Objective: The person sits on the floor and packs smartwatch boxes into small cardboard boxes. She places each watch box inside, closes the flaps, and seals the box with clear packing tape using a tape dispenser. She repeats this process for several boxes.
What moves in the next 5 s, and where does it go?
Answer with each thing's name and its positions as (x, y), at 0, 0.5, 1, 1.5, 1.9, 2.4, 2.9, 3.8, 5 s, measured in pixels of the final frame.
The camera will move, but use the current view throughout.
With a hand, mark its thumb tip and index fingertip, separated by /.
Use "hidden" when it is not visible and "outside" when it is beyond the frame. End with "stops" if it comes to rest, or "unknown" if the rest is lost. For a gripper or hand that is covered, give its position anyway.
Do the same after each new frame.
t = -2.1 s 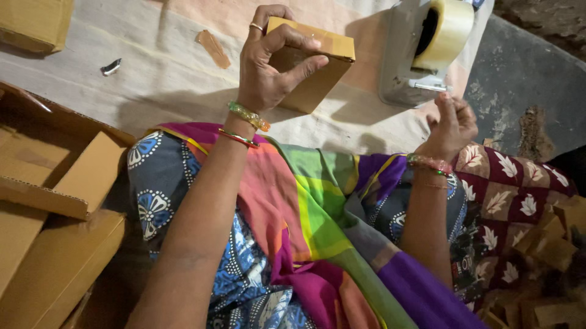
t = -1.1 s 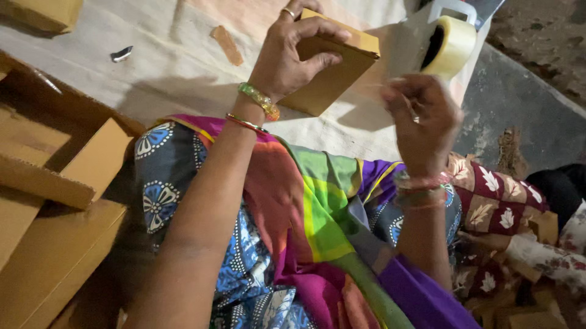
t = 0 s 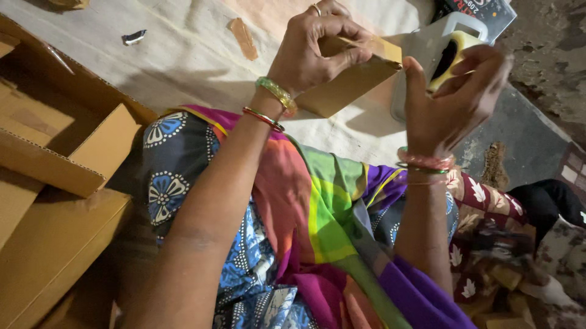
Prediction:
small flat cardboard box: (348, 75) (343, 70) (350, 76) (343, 67) (319, 74) (320, 84) (315, 80) (306, 77) (321, 79)
strip of clear tape: (377, 50) (381, 51) (385, 51) (388, 52) (362, 90) (363, 95) hidden hidden hidden
left hand: (366, 54)/(361, 38) (350, 23)/(352, 4) (349, 50)/(351, 28) (319, 14)/outside (288, 17)/(263, 2) (269, 20)/(282, 11) (291, 31)/(293, 5) (257, 8)/(253, 1) (281, 22)/(277, 45)
right hand: (415, 53)/(469, 51) (360, 61)/(357, 45) (356, 72)/(358, 83) (391, 65)/(400, 49) (394, 106)/(390, 94) (386, 92)/(383, 64) (340, 81)/(374, 61) (342, 77)/(370, 60) (289, 70)/(312, 38)

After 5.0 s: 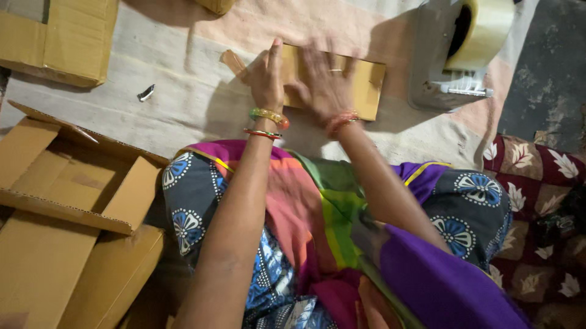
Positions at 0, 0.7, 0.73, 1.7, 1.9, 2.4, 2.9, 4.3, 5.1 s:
small flat cardboard box: (330, 82) (327, 88) (327, 89) (326, 82) (326, 83) (316, 74) (320, 74) (565, 154) hidden
strip of clear tape: hidden hidden hidden hidden hidden (363, 54) (369, 66) hidden hidden
left hand: (276, 41)/(281, 62) (283, 46)/(271, 41) (283, 46)/(272, 41) (277, 38)/(284, 52) (270, 39)/(277, 32) (251, 39)/(256, 45) (255, 44)/(268, 62) (270, 27)/(277, 35) outside/(238, 15)
right hand: (295, 83)/(311, 45) (365, 82)/(387, 53) (360, 82)/(384, 53) (356, 65)/(394, 37) (380, 53)/(369, 54) (346, 79)/(370, 52) (295, 66)/(311, 26) (542, 140)/(559, 122) (298, 110)/(288, 96)

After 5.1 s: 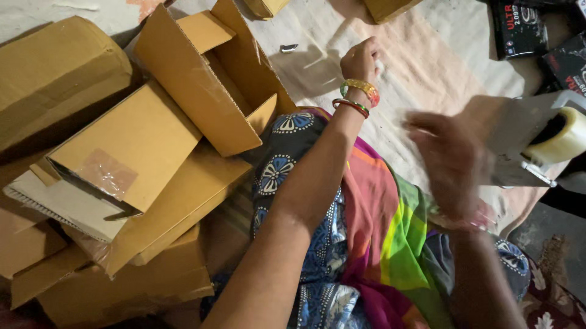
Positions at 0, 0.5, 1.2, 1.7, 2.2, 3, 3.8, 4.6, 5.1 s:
cardboard box with top flaps: (212, 78) (193, 83) (462, 58) (380, 68) (378, 70) (397, 77) stops
black smartwatch box lid: hidden hidden hidden (448, 86) (443, 101) (474, 159) (466, 149) (458, 148) (461, 147)
white tray with smartwatch: hidden hidden hidden hidden hidden (456, 157) (451, 147) (442, 146) (422, 137)
left hand: (373, 36)/(371, 49) (376, 26)/(381, 33) (345, 7)/(361, 16) (388, 17)/(368, 24) (425, 41)/(415, 29) (466, 146)/(459, 128) (446, 151)/(456, 122) (436, 144)/(451, 115) (437, 117)/(438, 116)
right hand: (418, 139)/(417, 125) (256, 85)/(257, 73) (510, 101)/(511, 85) (415, 86)/(419, 81) (416, 109)/(467, 97) (463, 189)/(458, 160) (447, 175)/(458, 150) (443, 171)/(455, 147) (449, 172)/(458, 150)

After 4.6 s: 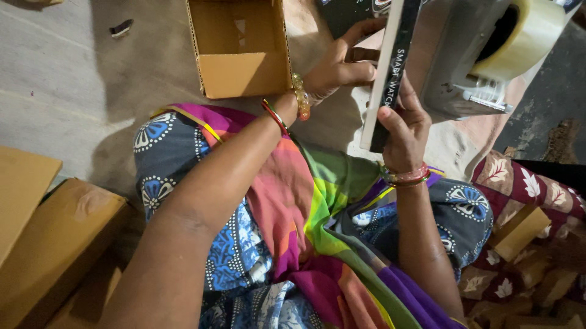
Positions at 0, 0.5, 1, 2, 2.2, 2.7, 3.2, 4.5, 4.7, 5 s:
black smartwatch box lid: (396, 73) (399, 71) (422, 69) (370, 82) (369, 82) (368, 82) (386, 73) (366, 69) (358, 67) (355, 58)
white tray with smartwatch: (380, 73) (356, 65) (341, 52) (290, 19) (290, 20) (291, 19) (349, 60) (347, 70) (341, 71) hidden
left hand: (371, 72)/(385, 21) (363, 35)/(370, 27) (308, 0)/(324, 1) outside outside outside (326, 15)/(342, 6) (343, 26)/(382, 29) (338, 25)/(372, 27) (354, 30)/(366, 41)
right hand: (383, 110)/(395, 70) (392, 107)/(401, 70) (422, 106)/(419, 72) (357, 123)/(396, 71) (357, 124)/(395, 71) (356, 124)/(396, 73) (370, 113)/(404, 70) (337, 128)/(375, 74) (322, 137)/(365, 73) (331, 127)/(370, 71)

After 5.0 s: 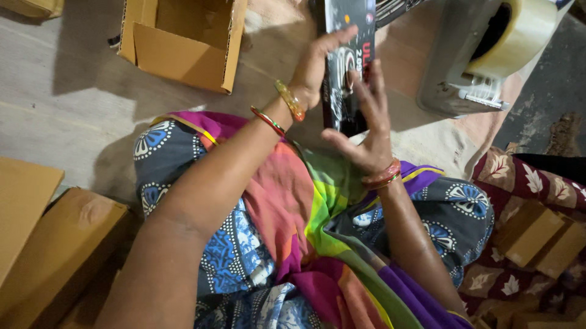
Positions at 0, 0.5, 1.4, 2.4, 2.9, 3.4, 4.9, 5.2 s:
cardboard box with top flaps: (181, 37) (181, 37) (200, 11) (252, 35) (264, 51) (267, 55) (279, 55) (283, 55)
black smartwatch box lid: (350, 59) (351, 48) (466, 58) (357, 51) (281, 52) (273, 52) (250, 70) (250, 70)
left hand: (350, 30)/(362, 41) outside/(337, 3) (259, 23)/outside (226, 26)/outside (237, 40)/(234, 5) (245, 54)/(241, 9) (238, 43)/(248, 12) (277, 87)/(246, 14)
right hand: (329, 128)/(365, 72) (372, 100)/(378, 85) (466, 116)/(477, 92) (467, 43)/outside (381, 15)/outside (367, 8)/outside (351, 37)/(376, 27) (355, 46)/(361, 56)

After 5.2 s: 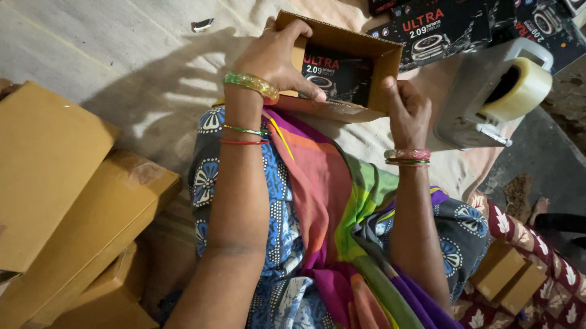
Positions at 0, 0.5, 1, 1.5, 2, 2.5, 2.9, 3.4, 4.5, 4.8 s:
cardboard box with top flaps: (334, 71) (332, 70) (326, 75) (325, 77) (325, 76) (324, 74) (327, 76) (317, 67) (304, 56) (305, 60)
left hand: (314, 98)/(303, 30) (308, 109)/(308, 34) (292, 67)/(288, 34) (300, 60)/(288, 52) (283, 66)/(278, 60) (289, 75)/(275, 58) (299, 66)/(285, 23) (316, 95)/(307, 56) (317, 102)/(311, 46) (318, 105)/(312, 46)
right hand: (386, 80)/(387, 90) (362, 99)/(364, 86) (350, 106)/(407, 62) (349, 106)/(399, 62) (351, 103)/(388, 68) (355, 101)/(382, 71) (353, 102)/(380, 72) (353, 103)/(374, 77) (506, 150)/(501, 152) (470, 147)/(471, 156)

